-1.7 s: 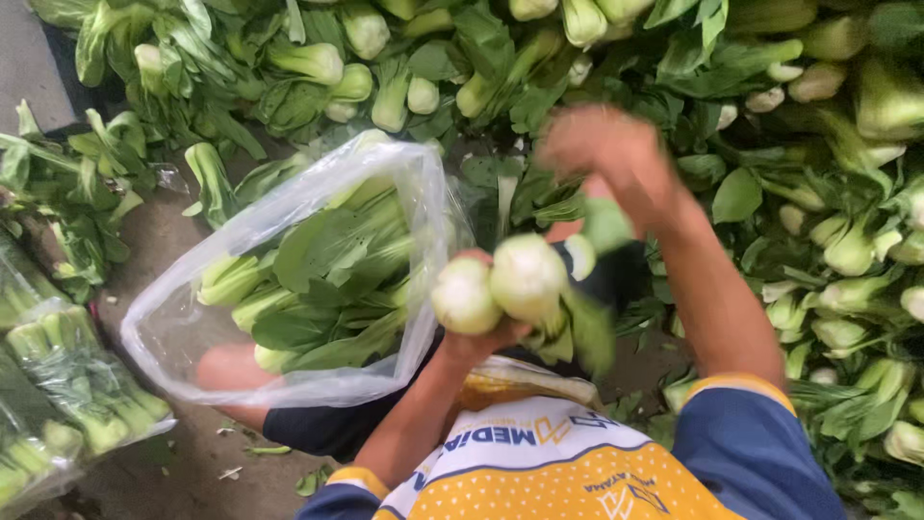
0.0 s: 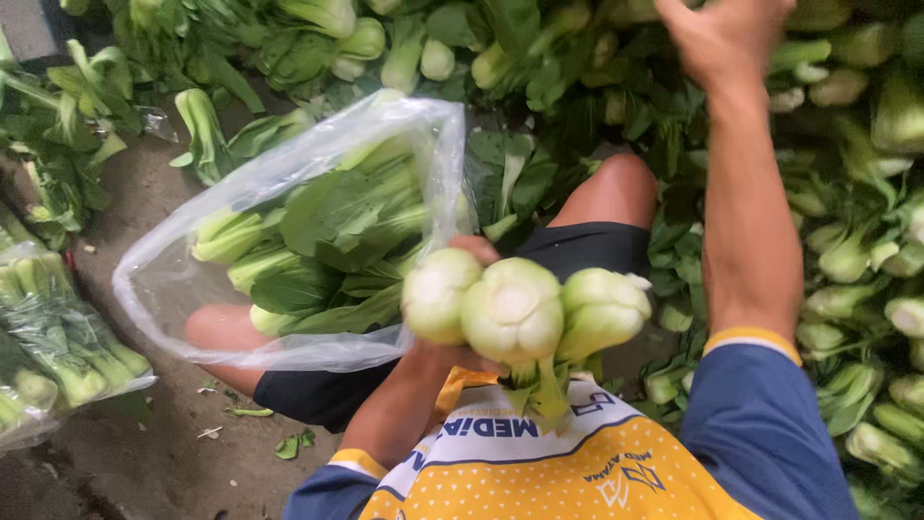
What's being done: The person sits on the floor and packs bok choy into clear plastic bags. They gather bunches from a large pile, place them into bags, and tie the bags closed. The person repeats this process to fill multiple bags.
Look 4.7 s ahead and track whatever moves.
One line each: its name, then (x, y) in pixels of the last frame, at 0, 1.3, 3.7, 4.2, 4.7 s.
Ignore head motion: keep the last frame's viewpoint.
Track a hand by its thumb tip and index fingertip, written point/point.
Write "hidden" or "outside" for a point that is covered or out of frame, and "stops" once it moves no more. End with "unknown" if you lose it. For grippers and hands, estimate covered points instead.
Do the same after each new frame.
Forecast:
clear plastic bag of bok choy: (306, 238) (306, 238) (348, 163) (330, 229) (389, 242)
bunch of bok choy: (520, 311) (271, 278) (275, 189) (265, 270) hidden
left hand: (510, 332)/(500, 235) (274, 331)/(204, 247) (225, 182)/(230, 176) (115, 305)/(168, 266) (264, 283)/(264, 264)
right hand: (696, 10)/outside (296, 334)/(364, 128) (225, 302)/(171, 247) (228, 245)/(224, 238) unknown

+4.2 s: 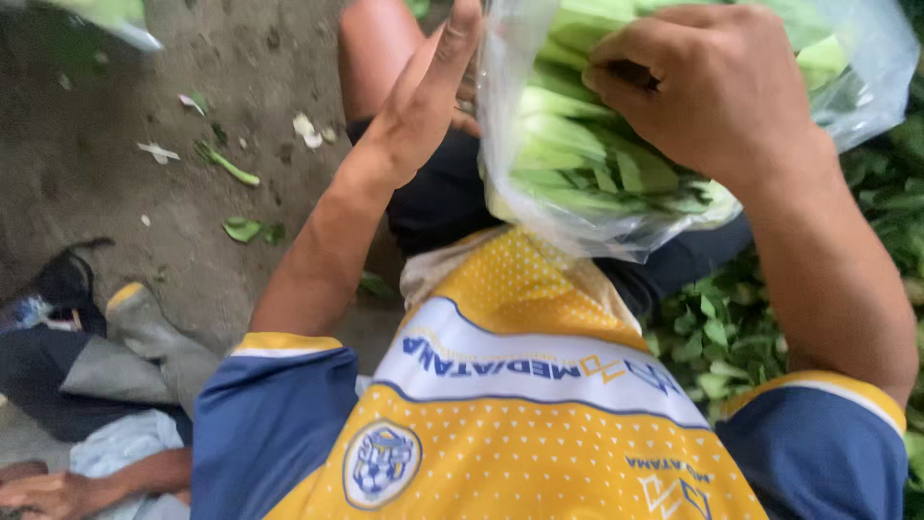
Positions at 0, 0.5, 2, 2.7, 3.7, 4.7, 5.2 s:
clear plastic bag of bok choy: (650, 130) (613, 165) (696, 45) (662, 104) (616, 119) (600, 134) (650, 82)
left hand: (462, 23)/(503, 20) (524, 114)/(514, 87) (521, 16)/outside (509, 163)/(490, 75) outside (675, 325)/(660, 263) outside

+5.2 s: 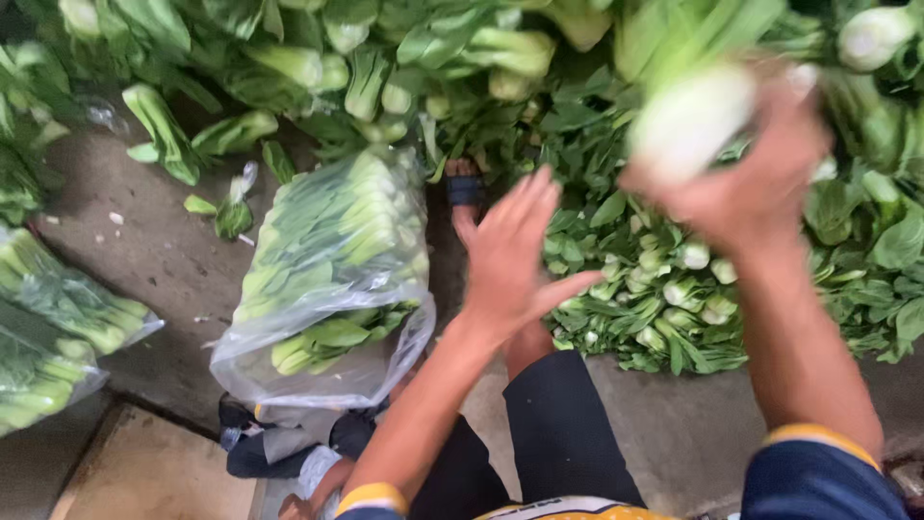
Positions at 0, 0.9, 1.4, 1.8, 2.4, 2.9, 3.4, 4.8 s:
clear plastic bag of bok choy: (332, 274) (332, 274) (332, 274) (332, 274) (332, 274) (332, 274) (332, 274) (372, 290)
bunch of bok choy: (696, 101) (468, 233) (483, 248) (451, 269) (457, 201) (407, 184) (379, 226) (327, 343)
left hand: (585, 268)/(543, 198) (547, 277)/(472, 186) (527, 285)/(497, 218) (471, 301)/(482, 245) (488, 243)/(464, 198) (397, 207)/(410, 163) (398, 263)/(379, 214) (338, 395)/(325, 346)
right hand: (661, 141)/(680, 103) (671, 191)/(811, 75) (492, 256)/(505, 184) unknown

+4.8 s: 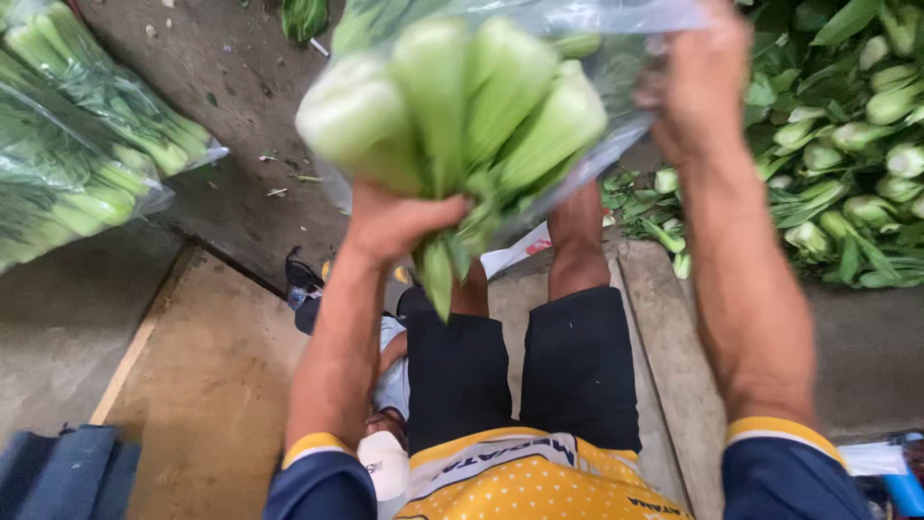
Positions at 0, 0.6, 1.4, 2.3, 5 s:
clear plastic bag of bok choy: (505, 72) (470, 84) (484, 89) (474, 84) (497, 70)
bunch of bok choy: (450, 123) (542, 81) (492, 115) hidden hidden
left hand: (461, 202)/(443, 132) (523, 125)/(530, 15) (472, 48)/(479, 3) (521, 65)/(510, 3) (522, 56)/(519, 22)
right hand: (662, 17)/(672, 10) outside/(663, 40) (647, 33)/(633, 35) (539, 150)/(561, 146) (726, 24)/(718, 25)

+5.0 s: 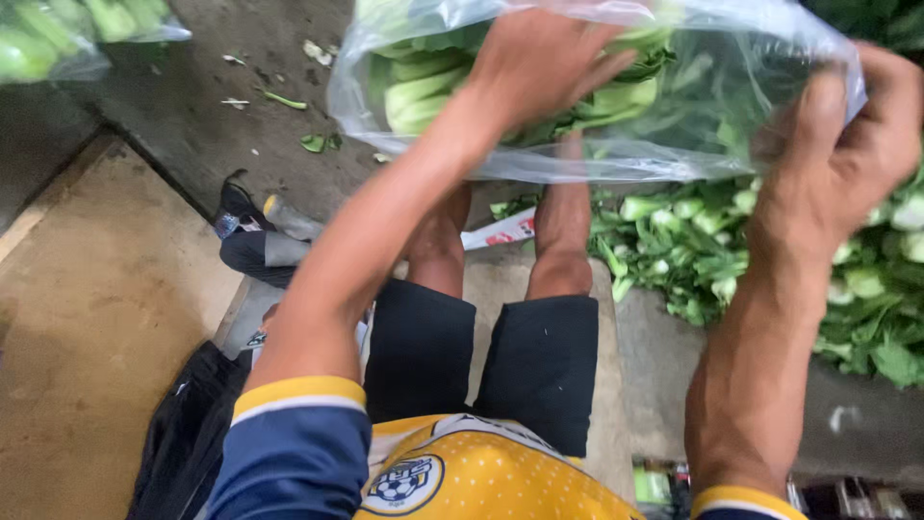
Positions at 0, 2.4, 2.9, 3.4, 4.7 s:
clear plastic bag of bok choy: (592, 79) outside stops
left hand: (586, 64)/(594, 28) outside outside outside outside
right hand: (793, 107)/(775, 103) outside outside unknown

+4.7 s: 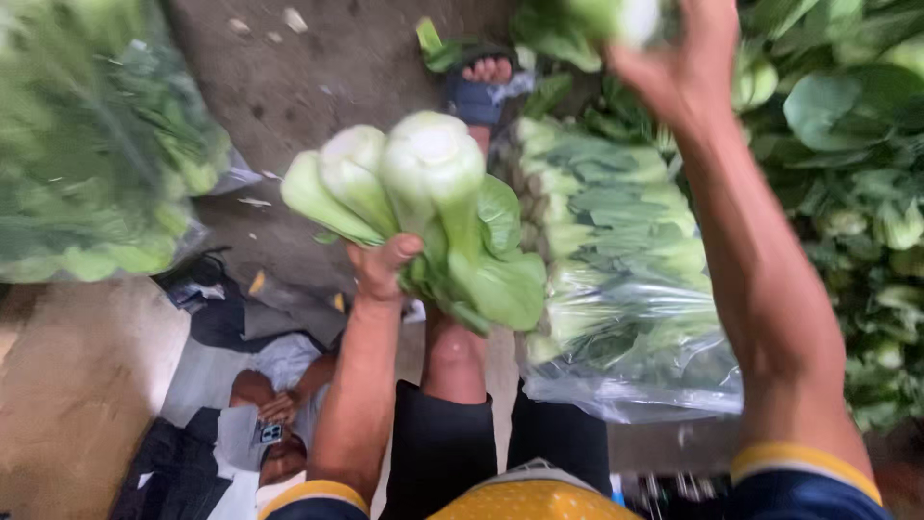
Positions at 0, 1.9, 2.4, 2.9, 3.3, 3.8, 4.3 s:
clear plastic bag of bok choy: (621, 267) (631, 356) (643, 320) (634, 348) (627, 370) (646, 369) (643, 380)
bunch of bok choy: (419, 202) (574, 344) (596, 320) (617, 425) (617, 425) (593, 365) (598, 366)
left hand: (416, 241)/(395, 176) (572, 298)/(562, 292) unknown

